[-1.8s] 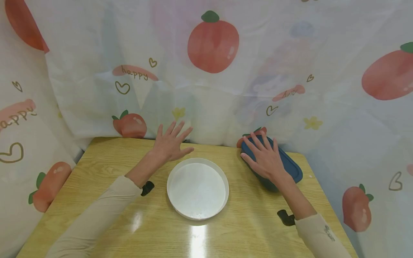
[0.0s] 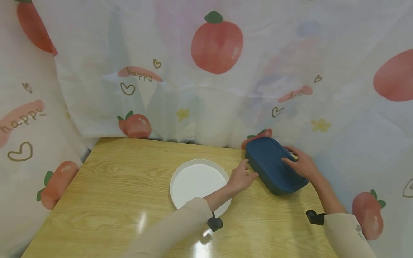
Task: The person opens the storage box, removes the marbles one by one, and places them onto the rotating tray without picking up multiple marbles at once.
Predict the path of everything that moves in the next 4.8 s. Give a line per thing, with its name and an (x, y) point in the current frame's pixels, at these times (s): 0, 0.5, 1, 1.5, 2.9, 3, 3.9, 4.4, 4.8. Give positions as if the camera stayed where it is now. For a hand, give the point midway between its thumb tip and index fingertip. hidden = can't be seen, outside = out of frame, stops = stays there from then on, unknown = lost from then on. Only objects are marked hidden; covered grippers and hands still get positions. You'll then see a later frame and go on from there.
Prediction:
dark blue storage box: (274, 172) (275, 172) (275, 171) (275, 172) (273, 172) (273, 173) (272, 177) (274, 184) (274, 189)
dark blue box lid: (277, 164) (277, 164) (278, 164) (277, 164) (274, 166) (274, 166) (274, 172) (276, 180) (275, 185)
left hand: (260, 166) (263, 167) (267, 167) (267, 166) (261, 166) (260, 166) (257, 171) (258, 178) (257, 183)
right hand: (289, 153) (292, 155) (294, 158) (294, 160) (293, 164) (293, 164) (295, 170) (298, 176) (296, 181)

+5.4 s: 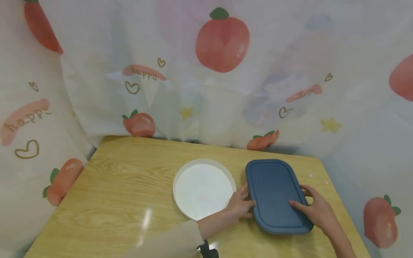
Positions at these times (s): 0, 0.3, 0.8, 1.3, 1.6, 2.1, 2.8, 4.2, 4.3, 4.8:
left hand: (259, 192) (259, 193) (260, 192) (261, 192) (262, 192) (262, 192) (266, 205) (267, 209) stops
right hand: (301, 191) (302, 193) (302, 195) (301, 195) (301, 196) (301, 196) (302, 196) (277, 230) stops

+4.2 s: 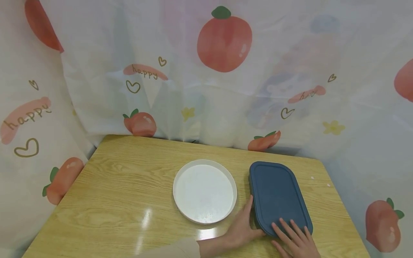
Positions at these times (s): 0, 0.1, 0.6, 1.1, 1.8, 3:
dark blue box lid: (280, 199) (280, 199) (281, 198) (281, 198) (282, 196) (298, 190)
right hand: (278, 232) (278, 233) (278, 232) (279, 232) (285, 230) (318, 219)

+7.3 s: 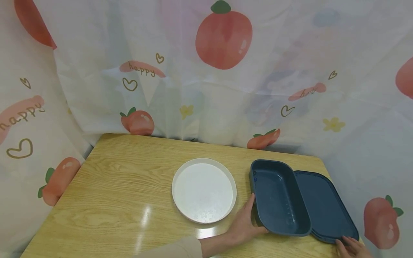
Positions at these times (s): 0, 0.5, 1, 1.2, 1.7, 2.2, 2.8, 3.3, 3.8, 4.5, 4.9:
left hand: (268, 209) (267, 209) (268, 209) (268, 209) (260, 204) (246, 202) (228, 205) (212, 205) (204, 210) (203, 216) (203, 216)

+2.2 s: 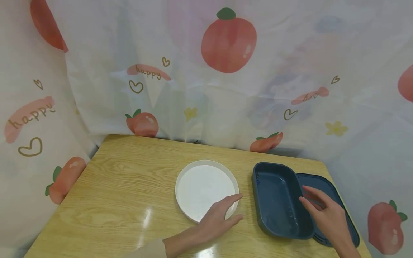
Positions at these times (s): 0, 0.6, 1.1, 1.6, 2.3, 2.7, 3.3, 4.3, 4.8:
small glass marble: (257, 174) (257, 174) (257, 174) (257, 174) (257, 174) (257, 174) (258, 174) (259, 172) (265, 164)
left hand: (249, 204) (231, 207) (215, 206) (207, 211) (206, 217) stops
right hand: (306, 190) (293, 178) (283, 171) (277, 171) (269, 173) (266, 173) (265, 175) (266, 172) (272, 164)

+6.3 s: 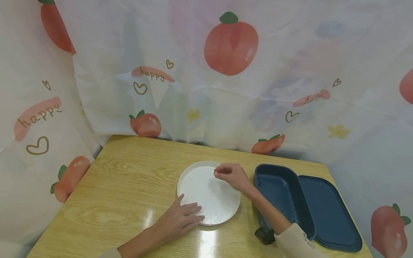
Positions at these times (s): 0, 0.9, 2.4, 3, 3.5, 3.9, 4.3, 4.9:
small glass marble: (214, 173) (207, 183) stops
right hand: (222, 174) (215, 183) (214, 183) (224, 172) (245, 168) (264, 169) (270, 176) (270, 181)

